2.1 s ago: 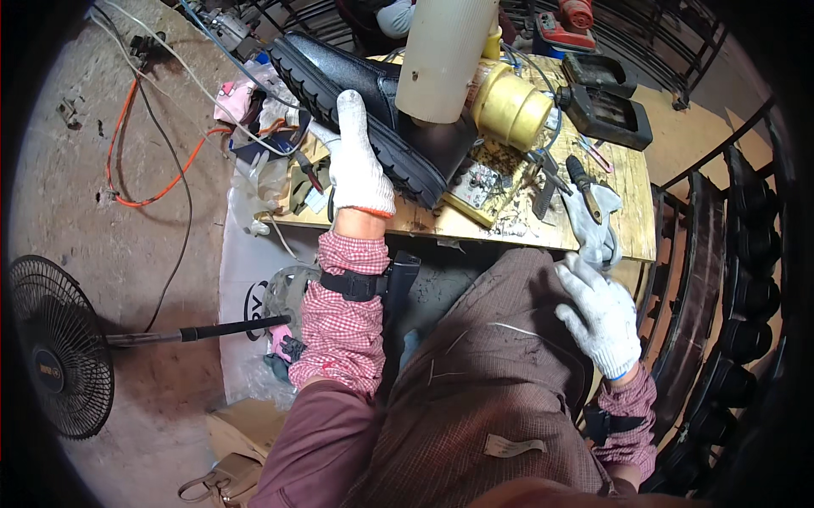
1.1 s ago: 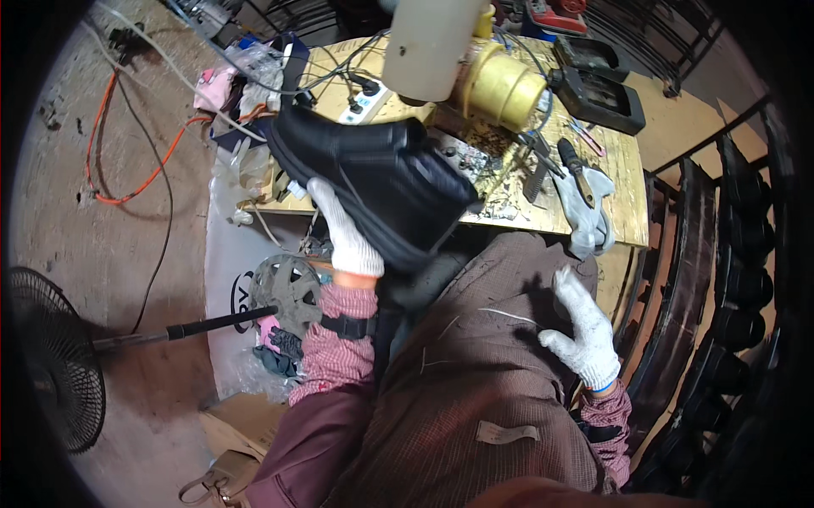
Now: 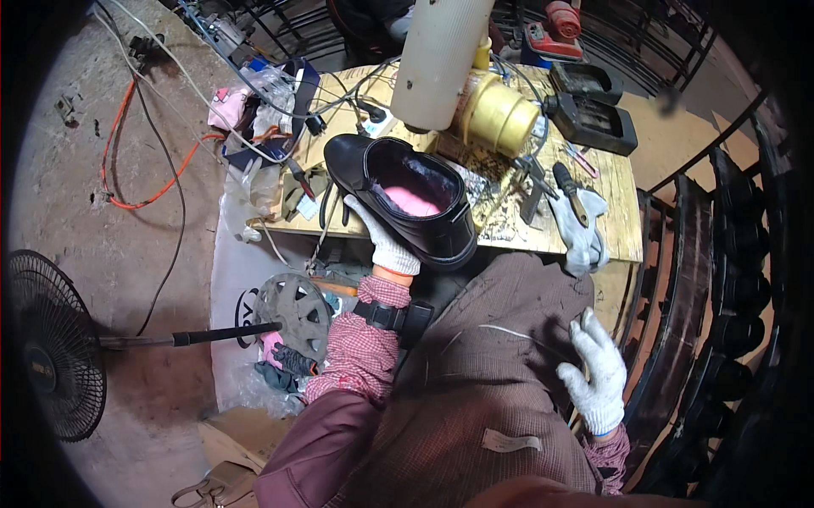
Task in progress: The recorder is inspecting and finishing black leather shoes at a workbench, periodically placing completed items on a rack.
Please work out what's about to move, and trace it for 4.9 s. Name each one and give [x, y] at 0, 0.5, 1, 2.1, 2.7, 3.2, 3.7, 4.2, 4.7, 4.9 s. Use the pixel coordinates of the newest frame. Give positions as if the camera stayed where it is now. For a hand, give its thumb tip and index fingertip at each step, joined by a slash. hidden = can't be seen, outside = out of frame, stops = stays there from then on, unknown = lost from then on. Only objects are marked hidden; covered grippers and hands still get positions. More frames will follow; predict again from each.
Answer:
black leather shoe: [404, 197] [464, 268] hidden hidden hidden hidden hidden hidden hidden hidden
black leather shoe: hidden hidden hidden [467, 261] [396, 169] [371, 153] [374, 155] [354, 170] [402, 190] [389, 184]
left hand: [343, 198]/[387, 208] [383, 241]/[466, 227] [564, 291]/[592, 253] [399, 240]/[454, 224] [324, 165]/[364, 147] [325, 144]/[336, 134] [334, 130]/[328, 127] [310, 163]/[320, 152] [378, 188]/[406, 167] [381, 177]/[408, 154]
right hand: [557, 366]/[577, 326] [508, 399]/[512, 377] unknown

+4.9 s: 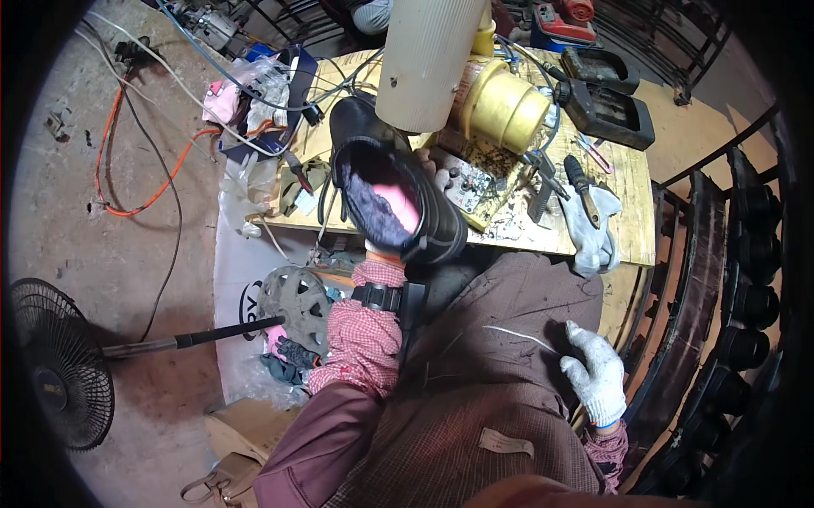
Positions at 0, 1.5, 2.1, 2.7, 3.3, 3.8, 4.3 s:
black leather shoe: hidden hidden [485, 273] [405, 165] [419, 205] [361, 121] [370, 148]
left hand: [382, 173]/[412, 147] [548, 240]/[561, 213] [410, 244]/[487, 232] [348, 156]/[403, 137] [353, 188]/[402, 171] [333, 108]/[311, 119] [339, 155]/[341, 145]

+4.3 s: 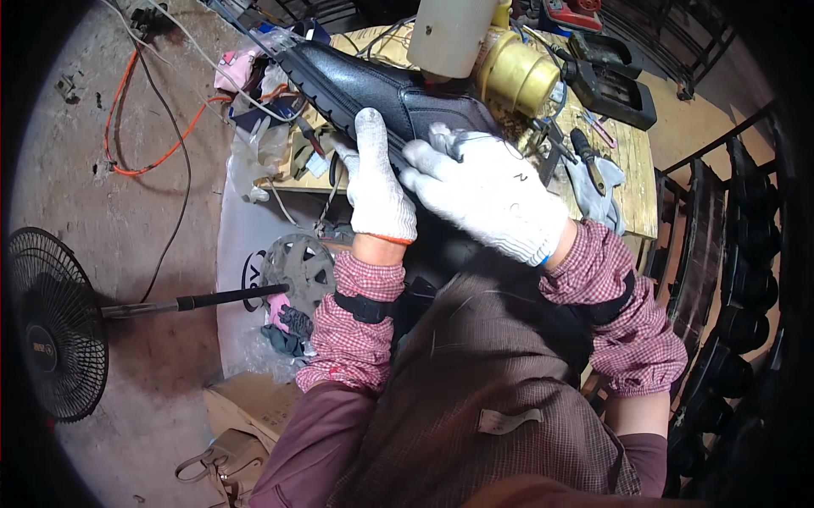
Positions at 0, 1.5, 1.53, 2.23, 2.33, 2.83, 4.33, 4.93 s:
black leather shoe: [388, 108] [459, 262] [459, 264] [453, 264] [441, 252] [435, 251] [454, 263] [745, 196]
hand tool with black and yellow handle: [586, 157] [592, 149] [598, 135] [589, 153] [588, 156] [574, 154] stops
left hand: [356, 115]/[356, 109] [462, 245]/[488, 251] [458, 246]/[484, 252] [438, 250]/[467, 253] [437, 243]/[466, 247] [458, 244]/[485, 249] [476, 241]/[501, 256] [642, 139]/[663, 117]
right hand: [453, 201]/[429, 179] [583, 165]/[597, 151] [589, 163]/[601, 147] [556, 265]/[558, 235] [584, 202]/[591, 178] [606, 173]/[613, 157] [619, 195]/[615, 170] [688, 421]/[695, 407]

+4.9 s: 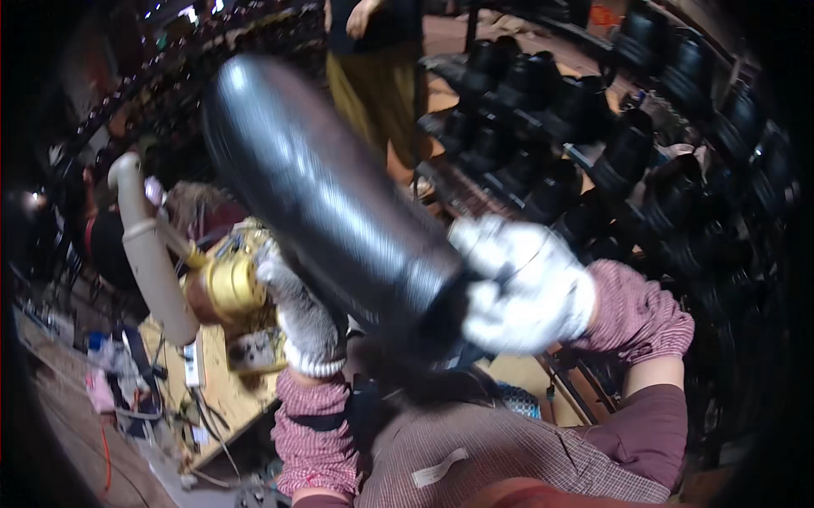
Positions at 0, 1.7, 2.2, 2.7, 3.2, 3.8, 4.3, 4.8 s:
black leather shoe: hidden [253, 376] [218, 363] [194, 372] [198, 367] [191, 373] [219, 406] [242, 383]
left hand: [257, 283]/[298, 223] [212, 408]/[230, 373] [176, 383]/[193, 361] [154, 380]/[166, 365] [159, 364]/[168, 356] [152, 372]/[161, 368] [190, 436]/[201, 404] [218, 413]/[235, 375]
right hand: [504, 334]/[487, 326] [422, 375]/[398, 336] [417, 359]/[393, 327] [407, 353]/[384, 327] [321, 353]/[281, 342] [373, 381]/[353, 381] [368, 446]/[346, 437] [394, 379]/[374, 360]

